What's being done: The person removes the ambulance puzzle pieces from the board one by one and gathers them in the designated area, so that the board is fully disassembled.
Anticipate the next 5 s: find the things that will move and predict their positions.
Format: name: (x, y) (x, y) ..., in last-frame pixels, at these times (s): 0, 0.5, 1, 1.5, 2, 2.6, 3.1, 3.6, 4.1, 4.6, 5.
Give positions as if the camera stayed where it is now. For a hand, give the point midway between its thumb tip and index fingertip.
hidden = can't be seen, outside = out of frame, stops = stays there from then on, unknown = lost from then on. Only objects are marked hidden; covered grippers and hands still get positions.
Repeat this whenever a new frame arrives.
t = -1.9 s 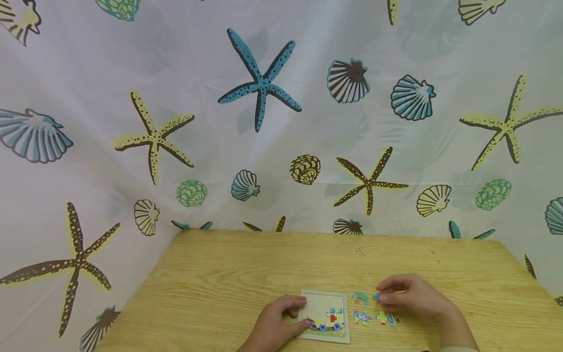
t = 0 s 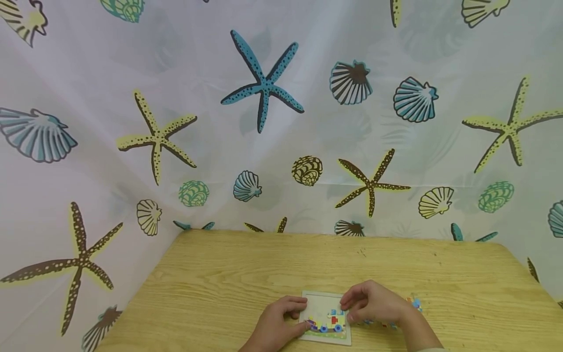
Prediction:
puzzle piece with red cross and blue windows: (336, 317) (337, 316) (337, 315) (336, 314) (335, 314) (336, 310) (349, 298) (368, 293) (384, 296) (402, 302) (412, 309)
right hand: (323, 297) (320, 297) (319, 296) (318, 294) (315, 292) (318, 289) (329, 282) (346, 275) (360, 278) (375, 284) (386, 291)

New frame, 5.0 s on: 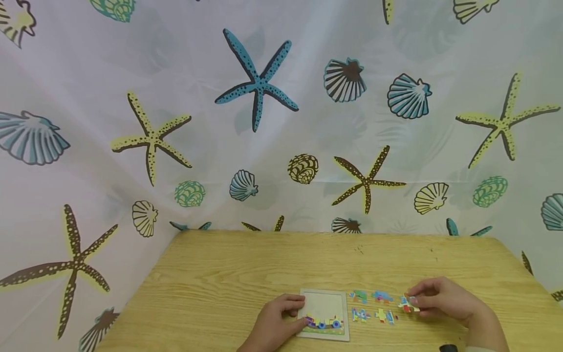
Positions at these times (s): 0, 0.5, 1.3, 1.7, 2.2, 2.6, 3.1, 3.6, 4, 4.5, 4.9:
puzzle piece with red cross and blue windows: (408, 304) (414, 313) stops
right hand: (382, 287) (390, 297) (382, 283) (373, 267) (362, 267) (355, 268) (344, 272) (335, 277) (325, 281) (314, 284) (301, 292)

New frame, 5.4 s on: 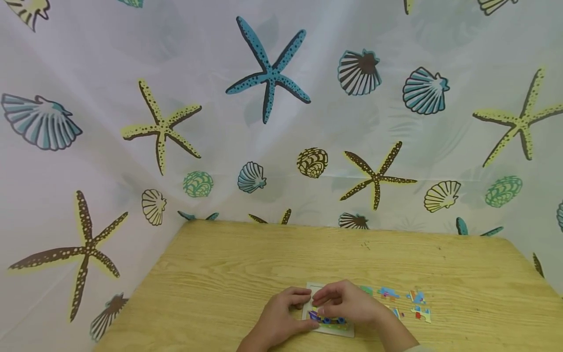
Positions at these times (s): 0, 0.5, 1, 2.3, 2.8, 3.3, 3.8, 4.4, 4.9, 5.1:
corner puzzle piece with purple patch: (314, 317) (314, 316) (315, 314) (340, 305) (350, 312) (365, 319) (369, 325) (369, 329) stops
right hand: (298, 291) (297, 292) (294, 292) (320, 285) (330, 293) (340, 298) (346, 305) (346, 306) (337, 304) (328, 303)

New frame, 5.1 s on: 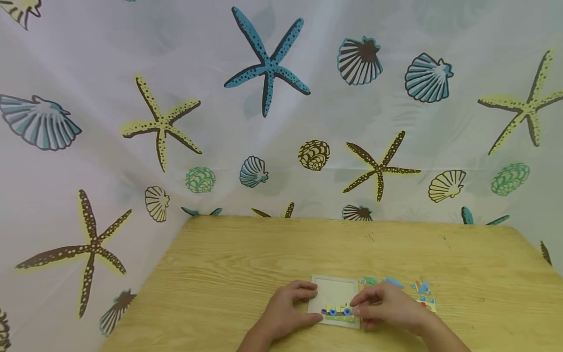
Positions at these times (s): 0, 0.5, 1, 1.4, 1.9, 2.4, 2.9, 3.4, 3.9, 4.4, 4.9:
edge puzzle piece with blue wheel: (333, 313) (333, 313) (330, 314) (334, 314) (333, 313) (338, 309) (354, 304) (369, 302) (385, 303) (397, 315) (402, 320)
right hand: (332, 296) (315, 292) (315, 295) (317, 294) (319, 298) (324, 291) (338, 287) (351, 287) (366, 288) (376, 297) (380, 298)

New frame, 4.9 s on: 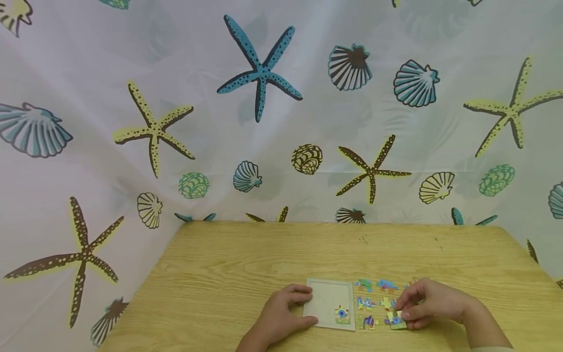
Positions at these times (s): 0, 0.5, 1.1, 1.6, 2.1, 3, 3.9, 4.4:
corner puzzle piece with blue wheel: (342, 314) (342, 314) (342, 314) (342, 314) (342, 315) (348, 312) (383, 290) (407, 297)
right hand: (374, 300) (377, 292) (352, 284) (330, 288) (323, 296) (328, 291) (360, 273) (381, 280)

